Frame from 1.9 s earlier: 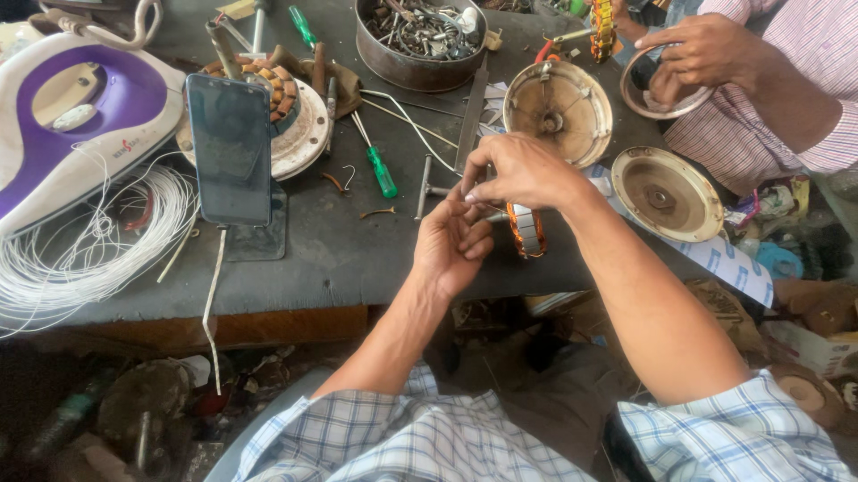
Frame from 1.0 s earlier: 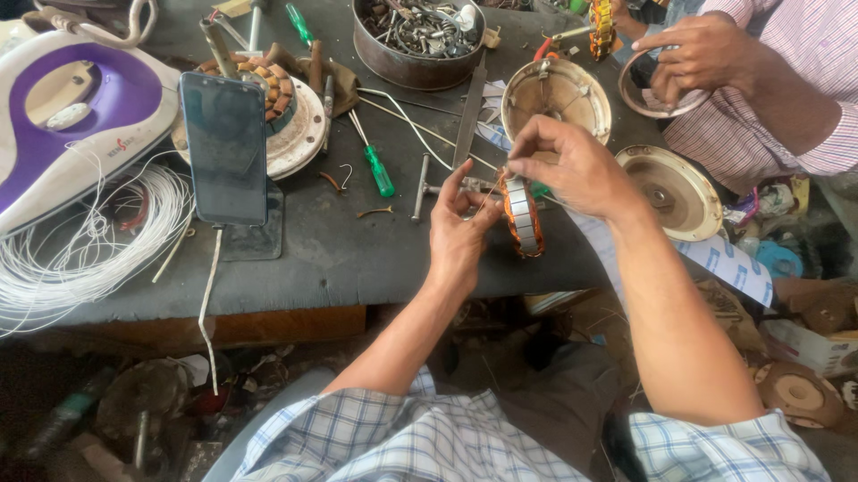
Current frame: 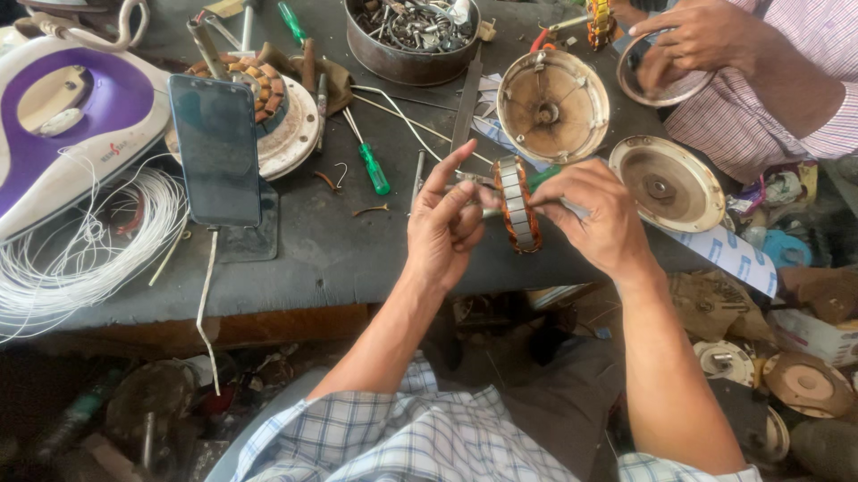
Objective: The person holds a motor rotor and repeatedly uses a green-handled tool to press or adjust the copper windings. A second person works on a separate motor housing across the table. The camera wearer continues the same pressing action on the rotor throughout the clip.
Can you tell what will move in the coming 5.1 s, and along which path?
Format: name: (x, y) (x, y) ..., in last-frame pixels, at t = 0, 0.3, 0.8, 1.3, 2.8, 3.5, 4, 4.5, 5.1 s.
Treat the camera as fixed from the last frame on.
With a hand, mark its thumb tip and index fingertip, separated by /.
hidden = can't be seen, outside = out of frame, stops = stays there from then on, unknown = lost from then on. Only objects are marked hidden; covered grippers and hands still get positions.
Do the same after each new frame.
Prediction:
copper-wound motor rotor with shaft: (516, 205) (515, 206) (518, 226) (518, 220) (517, 209) (514, 204) (520, 236) (519, 225) (519, 215)
left hand: (467, 182)/(469, 144) (465, 195)/(474, 174) (432, 185)/(440, 162) (475, 201)/(470, 177) (493, 198)/(477, 157) (466, 197)/(480, 174) (442, 190)/(453, 175) (440, 191)/(456, 175) (494, 207)/(471, 168)
right hand: (536, 211)/(540, 196) (537, 211)/(538, 198) (486, 202)/(477, 190) (465, 193)/(461, 183) (540, 207)/(541, 194) (539, 212)/(541, 199) (494, 206)/(492, 191) (468, 216)/(461, 204) (489, 178)/(486, 171)

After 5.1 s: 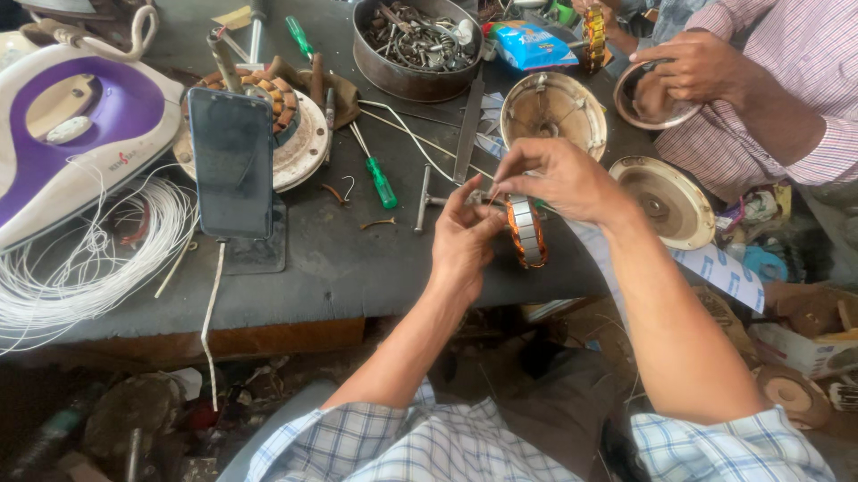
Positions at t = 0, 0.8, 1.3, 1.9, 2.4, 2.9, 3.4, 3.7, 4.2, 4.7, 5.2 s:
copper-wound motor rotor with shaft: (526, 226) (525, 217) (528, 214) (524, 212) (528, 249) (519, 232) (520, 226) (522, 222) (519, 214) stops
left hand: (503, 218)/(479, 180) (499, 208)/(483, 169) (483, 202)/(502, 179) (448, 191)/(471, 191) (431, 198)/(451, 185) (460, 219)/(456, 189) (495, 220)/(486, 184) (499, 217)/(475, 176) (502, 217)/(475, 170) (490, 217)/(461, 145) (494, 224)/(471, 155)
right hand: (501, 190)/(497, 183) (544, 204)/(549, 190) (546, 217)/(551, 209) (533, 212)/(535, 200) (488, 230)/(483, 221) (466, 225)/(465, 210) (469, 196)/(475, 182) (499, 184)/(504, 173) (515, 191)/(521, 178) (515, 199)/(522, 184) (520, 198)/(526, 185)

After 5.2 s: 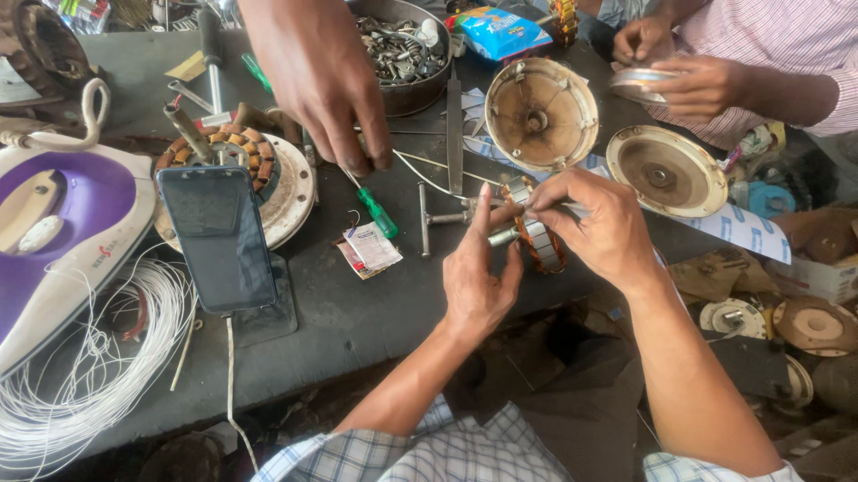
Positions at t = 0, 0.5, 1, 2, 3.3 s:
left hand: (512, 245)/(478, 183) (511, 248)/(474, 190) (514, 256)/(485, 199) (501, 266)/(494, 207) (476, 255)/(472, 202)
right hand: (536, 216)/(540, 203) (534, 214)/(542, 201) (535, 209)/(539, 197) (558, 214)/(559, 205) (570, 269)/(571, 250)

